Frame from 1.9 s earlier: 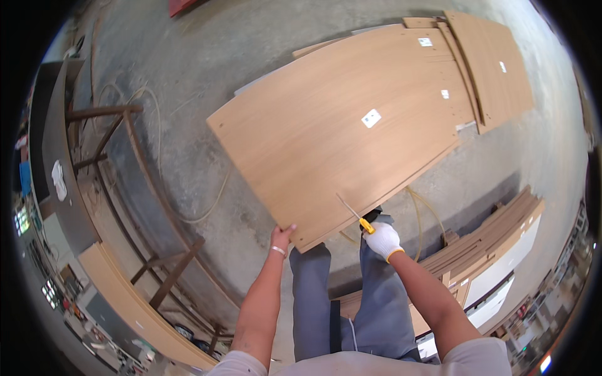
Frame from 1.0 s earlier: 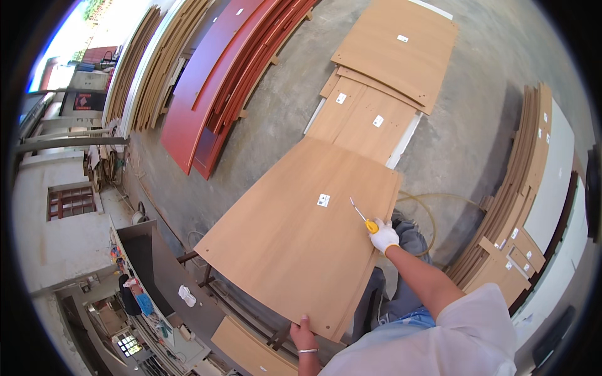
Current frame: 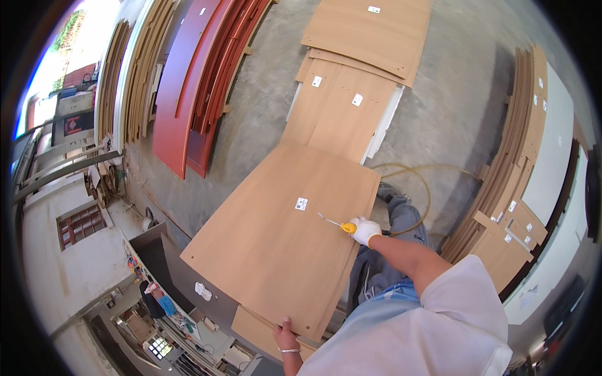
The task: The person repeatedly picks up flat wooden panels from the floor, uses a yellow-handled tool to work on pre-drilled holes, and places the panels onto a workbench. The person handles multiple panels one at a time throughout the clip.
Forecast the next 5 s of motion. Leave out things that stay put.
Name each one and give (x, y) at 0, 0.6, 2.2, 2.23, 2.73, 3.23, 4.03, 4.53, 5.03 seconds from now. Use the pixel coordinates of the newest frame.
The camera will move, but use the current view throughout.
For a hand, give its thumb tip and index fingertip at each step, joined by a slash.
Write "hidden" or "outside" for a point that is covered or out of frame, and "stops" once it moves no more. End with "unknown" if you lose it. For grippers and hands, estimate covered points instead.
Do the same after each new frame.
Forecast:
large wooden panel with label: (287, 226) (293, 228) (271, 225) (271, 225) (272, 227) (280, 225) (279, 233) (262, 230) (271, 246)
yellow-handled air blow gun with hose: (348, 227) (364, 197) (207, 217) (207, 218) (319, 288) (321, 295) (376, 193) (423, 181) (388, 163)
left hand: (287, 318)/(287, 316) (304, 315)/(302, 312) (270, 299)/(265, 299) (270, 299)/(265, 298) (256, 294)/(257, 295) (258, 298)/(260, 298) (270, 287)/(272, 286) (266, 236)/(266, 233) (276, 251)/(272, 246)
right hand: (356, 230)/(355, 223) (373, 204)/(376, 202) (219, 219)/(228, 219) (223, 223)/(231, 222) (327, 289)/(330, 282) (332, 291)/(336, 285) (384, 196)/(392, 195) (429, 187)/(427, 188) (390, 177)/(390, 175)

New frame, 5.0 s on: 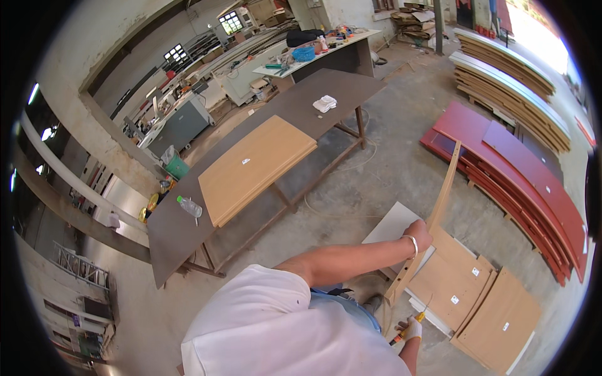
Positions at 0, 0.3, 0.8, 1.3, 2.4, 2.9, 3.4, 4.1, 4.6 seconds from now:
large wooden panel with label: (428, 235) (394, 243) (319, 191) (243, 180) (240, 166) (249, 166) (256, 159) stops
yellow-handled air blow gun with hose: (420, 318) (414, 313) (381, 276) (377, 166) (309, 180) (300, 216) (313, 256) (332, 303) (352, 312)
left hand: (424, 238)/(421, 232) (386, 225)/(384, 223) (254, 185)/(262, 183) (194, 212)/(199, 207) (236, 220)/(231, 214) (266, 206)/(267, 193) (261, 204)/(259, 187) (259, 198)/(254, 181) (292, 214)/(293, 214)
right hand: (410, 317)/(409, 318) (410, 304)/(404, 310) (375, 270)/(371, 274) (362, 170)/(369, 165) (304, 189)/(308, 187) (296, 221)/(302, 226) (307, 257)/(316, 263) (329, 306)/(333, 309) (346, 317)/(350, 314)

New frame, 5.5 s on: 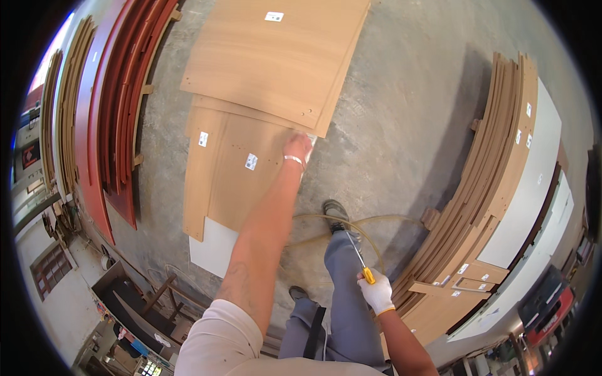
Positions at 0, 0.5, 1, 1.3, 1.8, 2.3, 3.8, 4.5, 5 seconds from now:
yellow-handled air blow gun with hose: (368, 275) (367, 252) (360, 183) (359, 175) (297, 222) (189, 254) (263, 261) (284, 251) (297, 275)
wide wooden panel with paired corner holes: (275, 38) (273, 51) (261, 162) (254, 211) (220, 275) (191, 309) outside (165, 367) (180, 348)
left hand: (305, 133)/(307, 134) (287, 139)/(289, 140) (309, 247)/(307, 244) (319, 279)/(318, 276) (314, 320)/(318, 316) (260, 320)/(272, 319) outside (188, 372)/(189, 368) (137, 315)/(145, 312)
right hand: (361, 280)/(362, 278) (360, 258)/(360, 255) (351, 193)/(351, 192) (350, 185)/(349, 182) (290, 235)/(295, 220) (196, 264)/(195, 253) (251, 272)/(254, 269) (276, 265)/(284, 265) (286, 286)/(291, 283)

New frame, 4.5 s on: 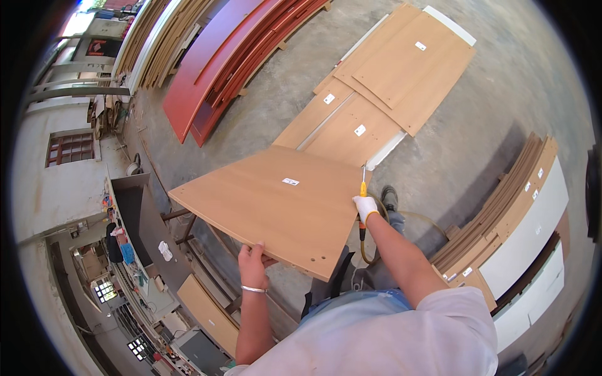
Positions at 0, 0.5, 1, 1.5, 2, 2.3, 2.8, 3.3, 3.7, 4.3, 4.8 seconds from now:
yellow-handled air blow gun with hose: (363, 190) (373, 204) (376, 221) (333, 193) (374, 210) (392, 216) (403, 228) (405, 214) (382, 156) (357, 204) (389, 212)
wide wooden panel with paired corner holes: (282, 197) (288, 205) (299, 216) (261, 169) (290, 160) (296, 160) (303, 166) (319, 166) (317, 158) stops
left hand: (257, 241)/(257, 240) (187, 199)/(194, 202) (237, 201)/(230, 205) (203, 194)/(200, 199) (265, 202)/(257, 207) (274, 187)/(267, 182) (278, 172)/(272, 169) (302, 166)/(291, 156) (297, 158)/(284, 144) (289, 169)/(281, 158) (296, 144)/(289, 138)
right hand: (354, 198)/(356, 202) (360, 211)/(361, 213) (362, 225)/(365, 227) (326, 201)/(330, 198) (362, 213)/(365, 208) (379, 220)/(382, 215) (388, 231)/(391, 224) (394, 222)/(394, 217) (374, 165)/(377, 168) (350, 210)/(352, 208) (385, 217)/(390, 220)

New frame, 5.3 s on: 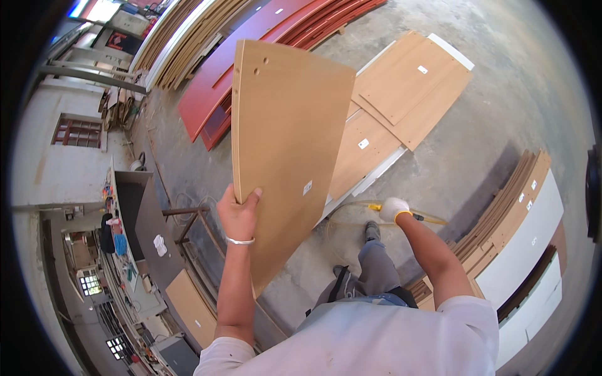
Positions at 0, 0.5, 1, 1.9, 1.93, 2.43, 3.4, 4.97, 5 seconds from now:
yellow-handled air blow gun with hose: (376, 208) (391, 206) (384, 210) (316, 199) (310, 205) (248, 268) (235, 295) (416, 232) (422, 230)
wide wooden panel with paired corner holes: (292, 160) (261, 141) (220, 157) (199, 251) (186, 262) (175, 338) (174, 335) (189, 327) (189, 327)
left hand: (258, 189)/(252, 188) (281, 192)/(273, 194) (286, 221)/(278, 214) (179, 286)/(167, 288) (172, 296)/(161, 299) (145, 303)/(145, 305) (200, 307)/(200, 307) (282, 292)/(279, 286) (283, 290)/(280, 284)
right hand: (385, 209)/(388, 209) (393, 215)/(397, 218) (388, 212)/(395, 211) (310, 194)/(304, 198) (303, 204)/(296, 209) (248, 278)/(245, 272) (237, 304)/(239, 297) (400, 246)/(401, 246) (409, 243)/(409, 243)

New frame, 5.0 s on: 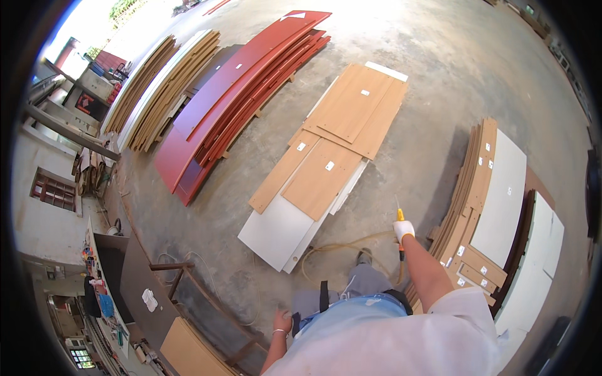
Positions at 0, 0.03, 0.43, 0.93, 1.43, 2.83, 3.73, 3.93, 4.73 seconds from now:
yellow-handled air blow gun with hose: (400, 215) (405, 211) (407, 232) (411, 206) (395, 193) (405, 161) (389, 197) (386, 200) (363, 221)
narrower wooden panel with label: (357, 102) (357, 102) (357, 102) (357, 102) (353, 116) (349, 77) (321, 175) (320, 186) (271, 202)
left hand: (289, 317)/(284, 312) (290, 313)/(285, 309) (302, 275)/(300, 276) (351, 178)/(349, 178) (349, 145)/(346, 153) (341, 126)/(335, 126) (288, 215)/(282, 215) (287, 224)/(281, 225) (256, 228)/(254, 225)
right hand: (390, 232)/(392, 233) (398, 226)/(397, 228) (404, 235)/(405, 237) (408, 207)/(408, 207) (394, 194)/(395, 191) (401, 164)/(405, 172) (395, 203)/(396, 204) (393, 206)/(394, 207) (370, 226)/(373, 226)

